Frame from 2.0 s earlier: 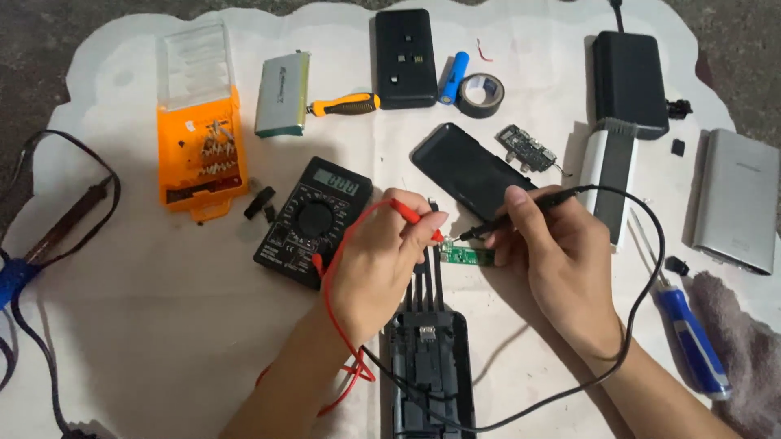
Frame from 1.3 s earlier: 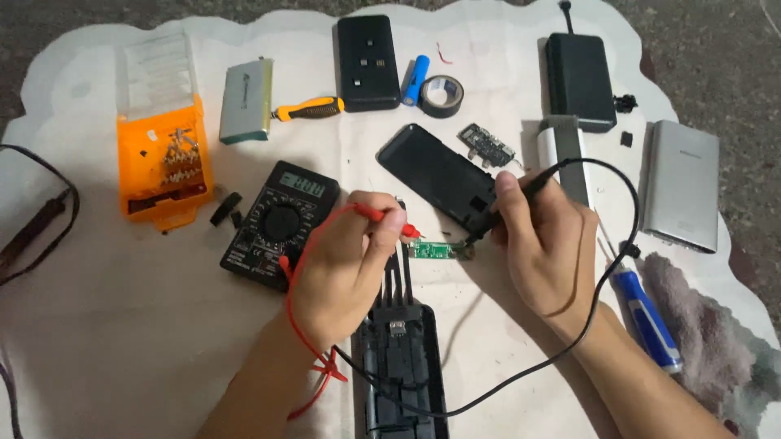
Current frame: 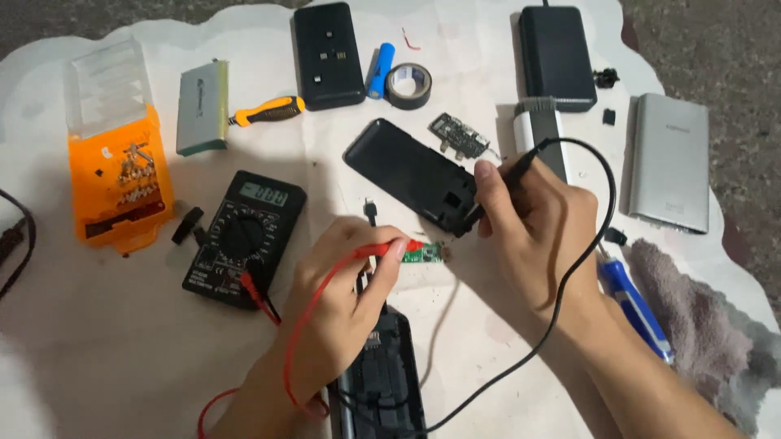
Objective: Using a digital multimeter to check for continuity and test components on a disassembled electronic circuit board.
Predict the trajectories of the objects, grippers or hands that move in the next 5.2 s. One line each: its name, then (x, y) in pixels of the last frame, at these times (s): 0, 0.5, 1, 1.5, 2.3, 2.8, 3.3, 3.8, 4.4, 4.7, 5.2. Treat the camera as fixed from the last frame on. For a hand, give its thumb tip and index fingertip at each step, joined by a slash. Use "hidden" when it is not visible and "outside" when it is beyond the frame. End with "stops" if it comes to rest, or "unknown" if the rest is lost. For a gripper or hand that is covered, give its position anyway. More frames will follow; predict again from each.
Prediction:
red multimeter probe: (388, 249) (355, 247) (352, 245) (353, 247) (356, 242) (351, 231) (354, 234) (354, 233) (362, 233) (357, 234) (370, 240)
black multimeter probe: (498, 189) (481, 203) (476, 211) (467, 218) (481, 206) (487, 200) (474, 209) (474, 209) (486, 211) (479, 211) (482, 205)
left hand: (398, 250)/(405, 246) (367, 240)/(369, 254) (356, 235)/(354, 257) (360, 236)/(360, 251) (357, 229)/(359, 246) (359, 226)/(360, 231) (363, 234)/(361, 244) (366, 232)/(358, 242) (370, 235)/(365, 240) (368, 233)/(367, 236) (382, 241)/(381, 236)
right hand: (481, 172)/(485, 213) (464, 186)/(472, 223) (452, 196)/(468, 232) (447, 205)/(462, 231) (464, 183)/(474, 222) (476, 173)/(480, 214) (452, 198)/(454, 224) (455, 188)/(478, 252) (458, 187)/(480, 258) (458, 186)/(474, 247) (460, 183)/(471, 240)

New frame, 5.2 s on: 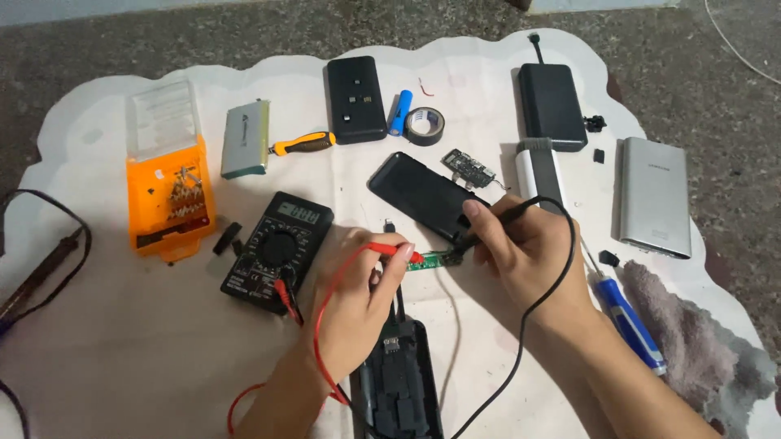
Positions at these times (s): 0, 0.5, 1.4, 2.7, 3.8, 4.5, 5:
red multimeter probe: (393, 251) (392, 252) (386, 247) (380, 249) (388, 242) (381, 245) (375, 248)
left hand: (404, 252)/(402, 248) (407, 243)/(401, 249) (397, 242)/(393, 244) (387, 248)/(385, 251) (395, 244)/(394, 249) (386, 236)/(390, 245) (381, 242)/(387, 250)
right hand: (471, 204)/(481, 256) (474, 198)/(478, 232) (472, 197)/(476, 229) (473, 204)/(488, 263) (477, 199)/(494, 262) (476, 193)/(478, 224) (471, 196)/(476, 228)

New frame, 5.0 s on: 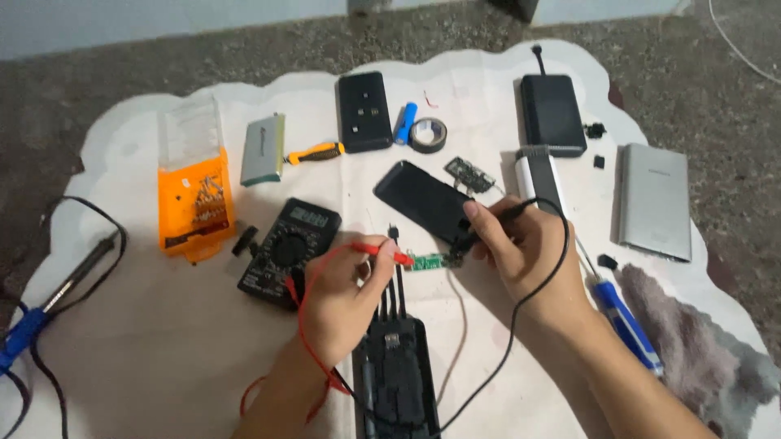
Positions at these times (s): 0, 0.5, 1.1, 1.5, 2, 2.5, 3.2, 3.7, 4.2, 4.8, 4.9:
black multimeter probe: (486, 228) (493, 222) (493, 227) (492, 226) (494, 226) (493, 237) (477, 233) stops
right hand: (469, 202)/(476, 233) (472, 202)/(477, 229) (470, 201)/(476, 231) (473, 202)/(480, 232) (474, 200)/(480, 232) (472, 203)/(481, 246) (444, 215)/(453, 248) (446, 214)/(452, 252) (451, 210)/(454, 241) stops

